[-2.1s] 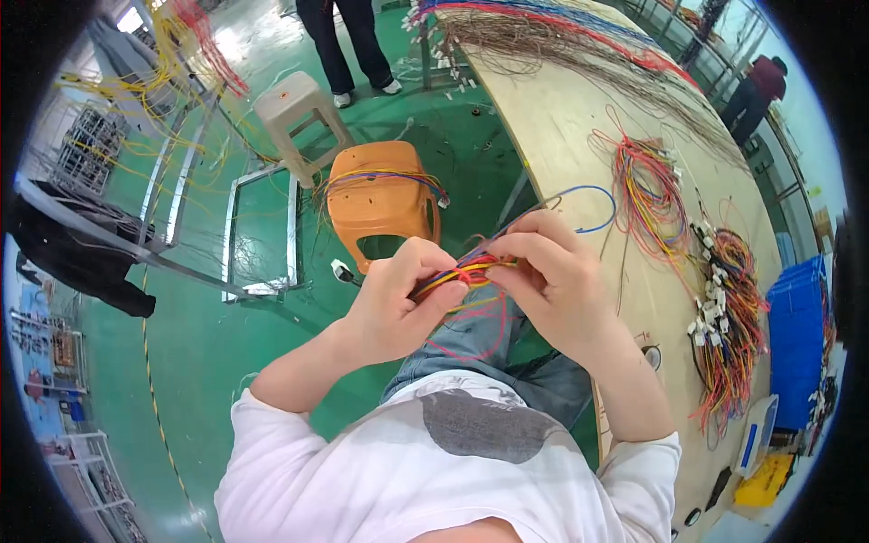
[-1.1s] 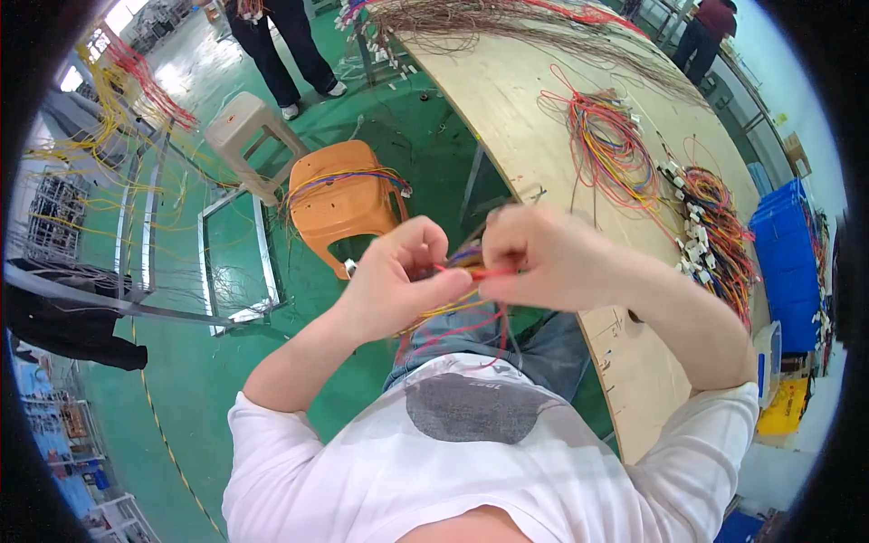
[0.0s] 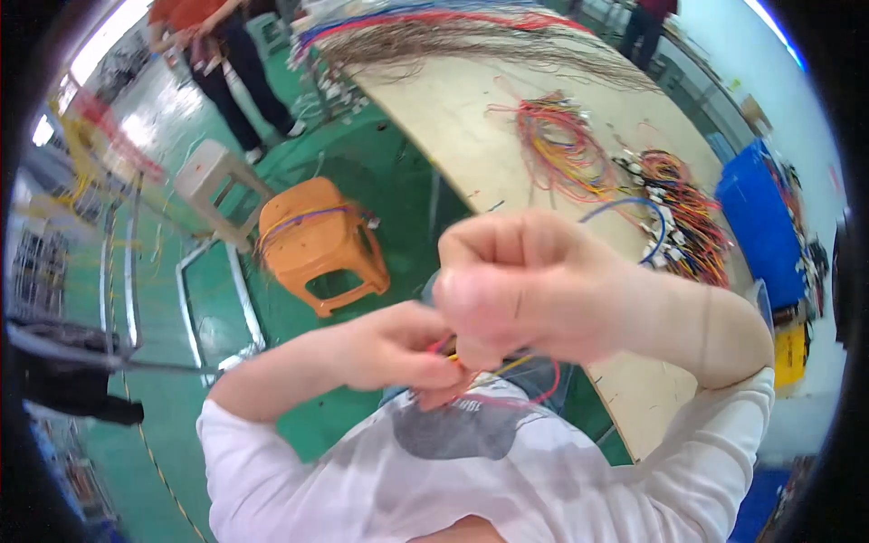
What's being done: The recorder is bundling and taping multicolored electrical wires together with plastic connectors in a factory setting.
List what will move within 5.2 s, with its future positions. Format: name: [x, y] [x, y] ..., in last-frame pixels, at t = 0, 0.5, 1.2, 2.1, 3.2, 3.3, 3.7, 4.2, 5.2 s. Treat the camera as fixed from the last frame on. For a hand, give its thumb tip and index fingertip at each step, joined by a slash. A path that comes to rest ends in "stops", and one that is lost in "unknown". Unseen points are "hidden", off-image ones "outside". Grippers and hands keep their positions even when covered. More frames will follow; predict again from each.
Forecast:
coiled multicolored wire bundle: [489, 364] [437, 172] [569, 155] [569, 155] [569, 155] [569, 155] [569, 155] hidden hidden
multicolored wire harness with white connectors: [312, 214] [312, 214] [312, 214] [324, 232] [492, 369] [497, 371] [490, 357] [466, 366] [546, 322]
black electrical tape roll: [615, 298] [615, 298] [615, 298] [615, 298] [615, 298] [615, 298] [615, 298] [615, 298] [599, 318]
left hand: [462, 374]/[469, 375] [518, 132]/[516, 138] [653, 209]/[650, 183] [345, 222]/[340, 225] [500, 381]/[508, 380] [503, 387]/[509, 383] [495, 369]/[500, 364] [458, 327]/[460, 337] [576, 316]/[576, 317]
right hand: [453, 315]/[506, 331] [616, 285]/[630, 258] [752, 259]/[715, 239] [593, 125]/[538, 144] [581, 325]/[585, 309] [570, 316]/[576, 291] [551, 322]/[568, 302] [583, 327]/[600, 316] [598, 337]/[607, 327]

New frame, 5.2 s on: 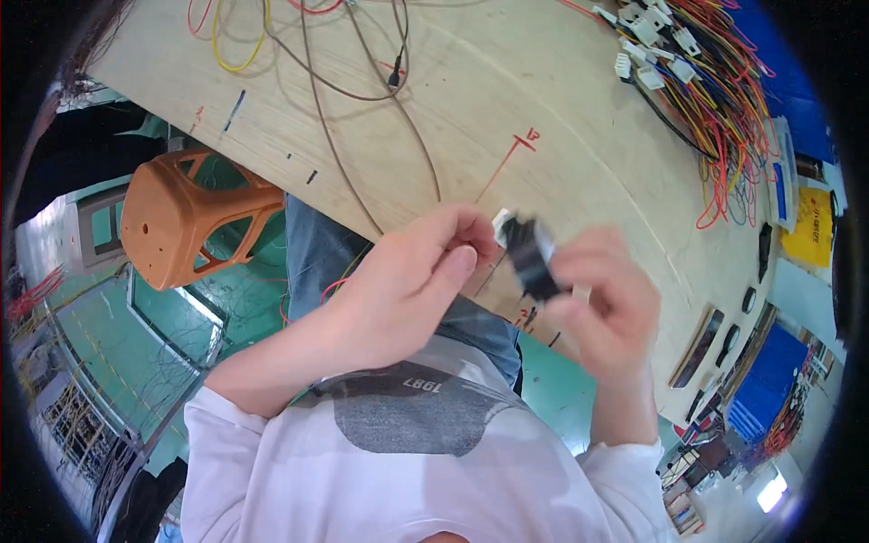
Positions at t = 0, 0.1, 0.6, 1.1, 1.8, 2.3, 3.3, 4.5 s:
multicolored wire harness with white connectors: [434, 258] [480, 248] [482, 245] [490, 245] [489, 238] [496, 244] [440, 331] [379, 358]
black electrical tape roll: [534, 258] [517, 283] [553, 301] [535, 308] [538, 307] [540, 306] hidden [419, 245]
left hand: [480, 258]/[486, 249] [480, 259]/[491, 248] [477, 258]/[462, 253] [477, 236]/[464, 239] [477, 234]/[466, 229] [483, 228]/[473, 231] [480, 278]/[480, 267] [440, 279]/[464, 250]
right hand: [539, 292]/[556, 266] [528, 329]/[544, 299] [532, 303]/[529, 284] [518, 261]/[520, 278] [518, 258]/[521, 276] [527, 254]/[526, 272] [510, 281]/[512, 271] [479, 376]/[492, 351]

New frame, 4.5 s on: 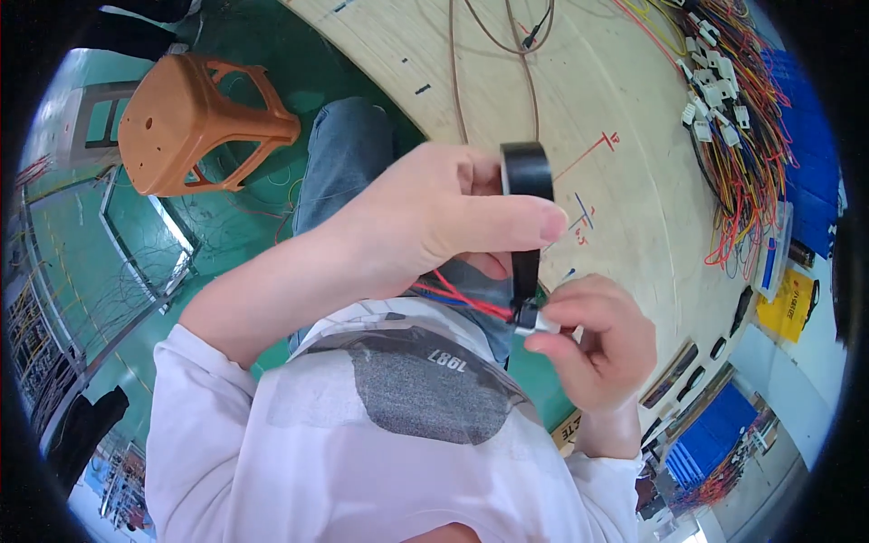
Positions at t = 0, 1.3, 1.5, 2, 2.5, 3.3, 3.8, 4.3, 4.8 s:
multicolored wire harness with white connectors: [455, 293] [443, 251] [444, 252] [395, 243] [395, 243] [370, 231] [350, 218] [365, 263] [344, 252]
black electrical tape roll: [527, 187] [542, 387] [529, 389] [524, 221] [569, 229] [534, 335] [545, 230] [547, 332] [531, 240]
left hand: [555, 221]/[545, 211] [514, 349]/[560, 327] [503, 347]/[552, 331] [538, 337]/[556, 305] [547, 293]/[558, 198] [566, 321]/[560, 269] [551, 285]/[564, 258] [546, 381]/[580, 311] [547, 334]/[570, 259]
right hand: [523, 341]/[550, 314] [576, 242]/[549, 244] [581, 246]/[557, 247] [590, 261]/[570, 254] [591, 309]/[600, 276] [618, 280]/[627, 266] [564, 278]/[571, 266] [587, 294]/[610, 295] [590, 324]/[611, 320]

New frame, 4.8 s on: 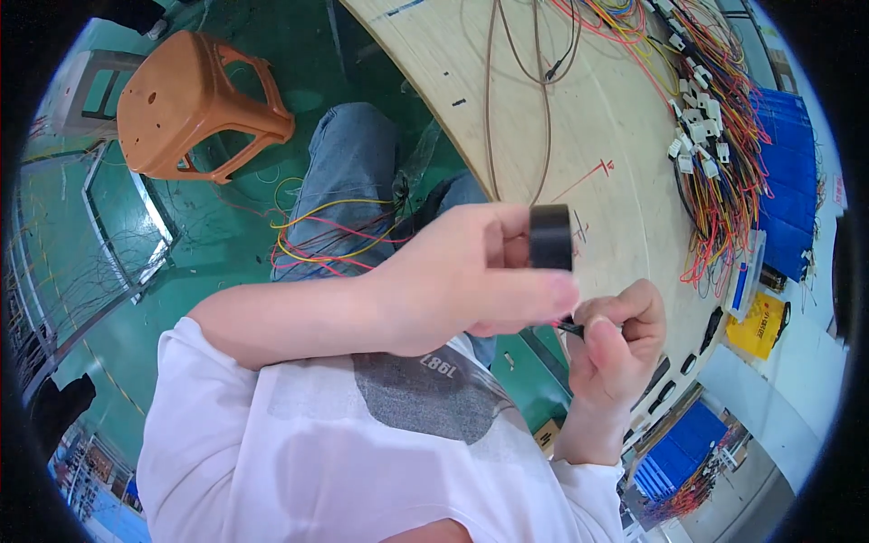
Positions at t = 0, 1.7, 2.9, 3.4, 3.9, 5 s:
multicolored wire harness with white connectors: [367, 244] [365, 238] [375, 268] [365, 261] [370, 259] [568, 320]
black electrical tape roll: [550, 244] [553, 271] [574, 277] [553, 379] [557, 261] [512, 381]
left hand: [567, 323]/[577, 264] [551, 345]/[572, 273] [561, 333]/[571, 234] [487, 457]/[592, 324] [542, 323]/[559, 244] [427, 466]/[545, 349]
right hand: [590, 322]/[606, 320] [592, 314]/[582, 309] [652, 331]/[650, 330] [695, 307]/[671, 319] [567, 307]/[586, 300] [637, 309]/[627, 322]

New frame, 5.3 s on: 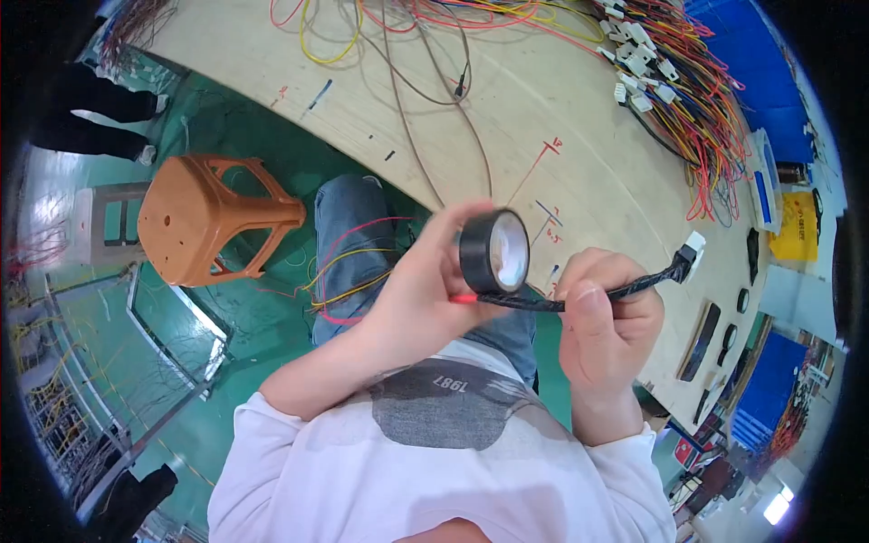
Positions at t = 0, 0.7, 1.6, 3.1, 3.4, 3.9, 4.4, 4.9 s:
multicolored wire harness with white connectors: [475, 299] [468, 304] [497, 297] [386, 345] [306, 301] [346, 269] [386, 311] [374, 323]
black electrical tape roll: [494, 251] [471, 263] [472, 261] [474, 383] [637, 237] [642, 232] [431, 296] [460, 302]
left hand: [518, 320]/[497, 212] [504, 329]/[480, 221] [482, 313]/[467, 218] [344, 385]/[345, 384] [170, 265]/[177, 257] [346, 245]/[340, 223] [397, 333]/[394, 329] [383, 263]/[395, 243]
right hand: [568, 294]/[576, 302] [574, 285]/[575, 300] [581, 282]/[577, 294] [441, 406]/[445, 407] [650, 241]/[641, 230] [643, 243]/[640, 229] [404, 311]/[417, 285] [451, 315]/[446, 289]

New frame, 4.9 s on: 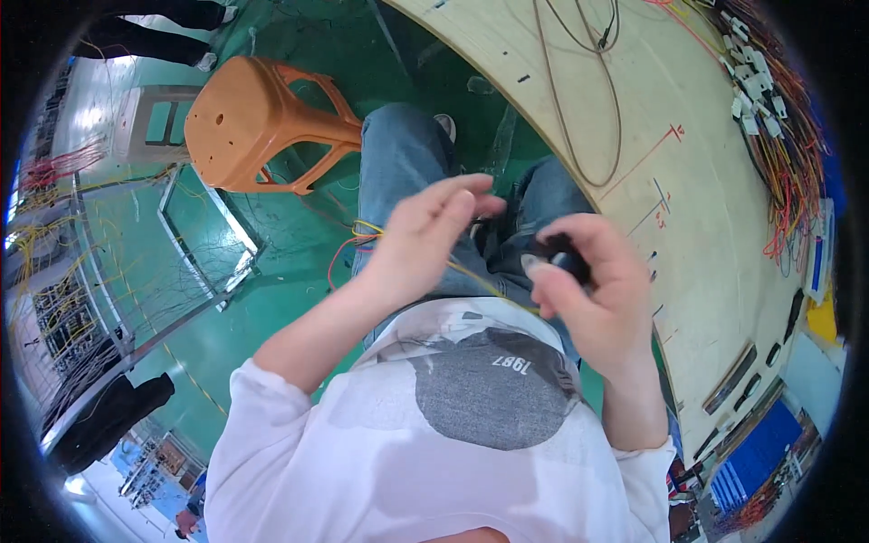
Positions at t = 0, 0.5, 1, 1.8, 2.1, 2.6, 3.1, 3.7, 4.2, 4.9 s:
multicolored wire harness with white connectors: [448, 262] [383, 243] [465, 276] [481, 239] [454, 226] [478, 238] [437, 227] [460, 229] [460, 217] [381, 202]
black electrical tape roll: [561, 261] [531, 238] [556, 263] [563, 281] [521, 291] [510, 283] [505, 253] [584, 307] [548, 311] [724, 221]
left hand: [473, 197]/[484, 181] [459, 221]/[477, 185] [447, 259]/[468, 199] [494, 255]/[492, 250] [502, 270]/[509, 255] [494, 263]/[486, 264] [483, 283]/[488, 271] [550, 271]/[568, 278] [518, 290]/[515, 281] [179, 177]/[189, 155]
right hand: [547, 274]/[549, 242] [514, 287]/[505, 267] [537, 286]/[541, 259] [578, 264]/[565, 253] [527, 262]/[516, 245] [533, 267]/[534, 234] [526, 278]/[533, 273] [648, 290]/[597, 280] [529, 306]/[526, 301] [726, 224]/[733, 200]

